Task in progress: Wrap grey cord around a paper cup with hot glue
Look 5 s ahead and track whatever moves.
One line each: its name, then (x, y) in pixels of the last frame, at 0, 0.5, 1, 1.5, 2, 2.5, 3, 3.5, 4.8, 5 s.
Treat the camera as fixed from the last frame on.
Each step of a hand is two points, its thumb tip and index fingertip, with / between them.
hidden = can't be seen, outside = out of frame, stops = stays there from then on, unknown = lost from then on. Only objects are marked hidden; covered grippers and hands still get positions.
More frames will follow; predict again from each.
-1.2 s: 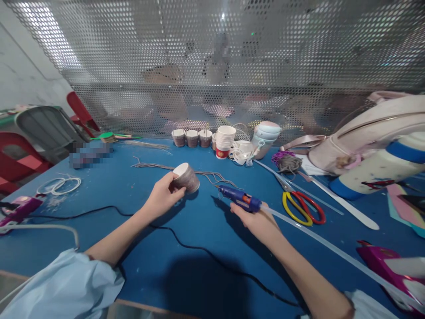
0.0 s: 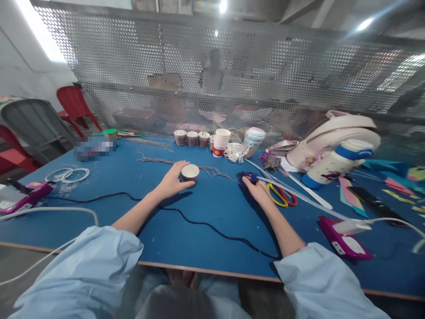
cord-wrapped paper cup: (190, 175) (190, 175) (190, 175) (192, 176) (199, 180) (198, 181) (198, 180) (198, 145) (194, 152) (194, 152)
left hand: (193, 183)/(191, 163) (192, 183)/(188, 161) (192, 182)/(188, 162) (192, 176)/(187, 161) (197, 185)/(193, 166) (174, 164)/(176, 168) (182, 177)/(183, 173) (179, 176)/(182, 174) unknown
right hand: (244, 178)/(244, 182) (250, 186)/(258, 194) (257, 192)/(272, 203) (228, 200)/(230, 204) (211, 175)/(209, 172) (220, 183)/(216, 185) (202, 186)/(207, 169) (195, 149)/(200, 137) (197, 174)/(198, 170) (191, 172)/(192, 167)

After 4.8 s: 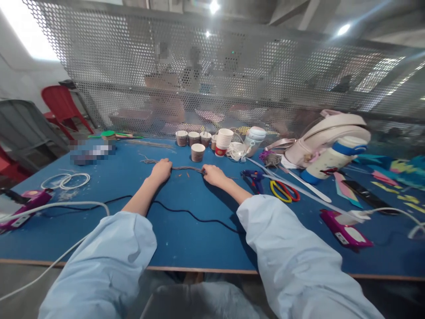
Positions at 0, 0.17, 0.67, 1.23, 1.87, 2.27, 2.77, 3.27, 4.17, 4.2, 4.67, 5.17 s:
bundle of grey cord: (182, 167) (175, 168) (162, 167) stops
stack of red and white paper cups: (223, 142) (223, 142) (223, 142) (223, 142) (225, 127) (219, 140) (219, 143) (200, 119) (168, 129) stops
right hand: (201, 175)/(201, 170) (195, 173)/(196, 168) (214, 154)/(216, 151) (222, 136)/(226, 132) (221, 128)/(236, 117) (216, 138)/(226, 129) (222, 137)/(226, 134) (197, 122)/(212, 106) (165, 125)/(169, 121) (165, 125)/(169, 120) (174, 124)/(178, 118) (220, 144)/(223, 141)

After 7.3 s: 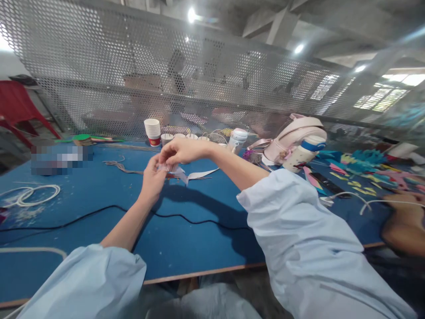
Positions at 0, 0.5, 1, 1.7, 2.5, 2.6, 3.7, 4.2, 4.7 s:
bundle of grey cord: (138, 172) (138, 172) (138, 172) (138, 172) (138, 172) (138, 172) (179, 185) (186, 173) (186, 173)
sheer pale ribbon: (179, 174) (164, 164) (140, 161) (151, 162) (178, 175) (178, 178) (172, 188) (181, 185) (172, 195)
left hand: (173, 163)/(167, 155) (150, 158)/(152, 160) (108, 155)/(120, 154) (146, 153)/(149, 155) (150, 158)/(153, 158) (149, 160)/(151, 158) (172, 169)/(165, 158) (144, 162)/(148, 160) (126, 173)/(122, 164)
right hand: (169, 161)/(162, 163) (200, 160)/(201, 157) (220, 127)/(220, 124) (208, 152)/(210, 150) (196, 186)/(196, 188) (200, 191)/(199, 191) (192, 187)/(191, 177) (204, 192)/(201, 193) (204, 203)/(196, 198)

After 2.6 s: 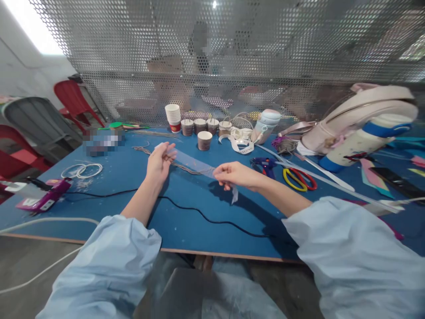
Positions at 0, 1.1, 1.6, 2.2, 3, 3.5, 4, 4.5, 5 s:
cord-wrapped paper cup: (205, 140) (205, 140) (205, 140) (205, 140) (207, 139) (223, 161) (219, 168) stops
bundle of grey cord: (178, 166) (194, 171) (199, 158) (199, 158) (199, 158) (199, 158) (199, 158) (199, 158) (173, 160)
sheer pale ribbon: (195, 164) (189, 173) (197, 171) (188, 180) (200, 196) (196, 194) stops
left hand: (168, 145)/(169, 144) (189, 155)/(183, 144) (164, 147)/(167, 145) (150, 157)/(146, 149) (210, 145)/(203, 128) (220, 161)/(214, 142) (217, 175)/(217, 160) (199, 166)/(201, 156) (196, 165)/(195, 160)
right hand: (216, 178)/(215, 178) (208, 174)/(208, 163) (219, 179)/(217, 180) (219, 191)/(212, 185) (215, 207)/(202, 203) (213, 210)/(199, 209) (214, 211)/(198, 208) (213, 212)/(198, 208) (215, 214)/(200, 208)

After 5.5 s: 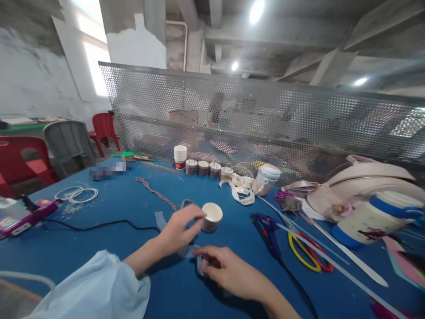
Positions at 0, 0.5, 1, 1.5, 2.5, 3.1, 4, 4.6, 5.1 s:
sheer pale ribbon: (187, 251) (205, 262) (174, 249) (190, 229) (199, 226) (197, 221) (196, 231) (170, 230) (200, 240)
left hand: (200, 220)/(208, 218) (213, 260)/(201, 266) (197, 236)/(199, 234) (187, 235)/(195, 229) (197, 221)/(195, 226) (196, 217)/(192, 225) (189, 228)/(191, 233) (212, 245)/(225, 236) (211, 240)/(211, 242)
right hand: (207, 270)/(192, 262) (213, 255)/(207, 249) (227, 225)/(224, 218) (220, 231)/(211, 229) (216, 233)/(217, 239) (221, 230)/(219, 228) (220, 234)/(215, 235) (219, 237)/(212, 239) (217, 240)/(214, 240)

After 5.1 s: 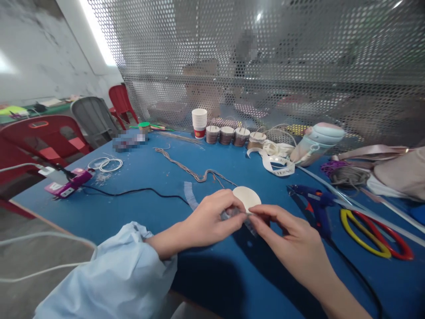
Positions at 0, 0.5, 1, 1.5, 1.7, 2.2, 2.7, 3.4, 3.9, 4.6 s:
sheer pale ribbon: (231, 214) (236, 221) (212, 218) (196, 200) (189, 192) (193, 196) (247, 213) (247, 215) (223, 212) (219, 214)
left hand: (246, 216)/(245, 218) (254, 232)/(247, 228) (240, 198)/(234, 202) (230, 164)/(227, 168) (245, 189)/(242, 191) (266, 213)/(260, 215) (244, 211)/(243, 216) (245, 211)/(242, 215) (240, 200)/(236, 205) (235, 192)/(231, 196)
right hand: (252, 216)/(248, 215) (254, 217)/(254, 212) (238, 210)/(256, 179) (236, 204)/(247, 182) (239, 203)/(249, 180) (263, 210)/(260, 203) (258, 212)/(252, 212) (256, 214)/(252, 213) (259, 208)/(255, 206) (235, 211)/(249, 181)

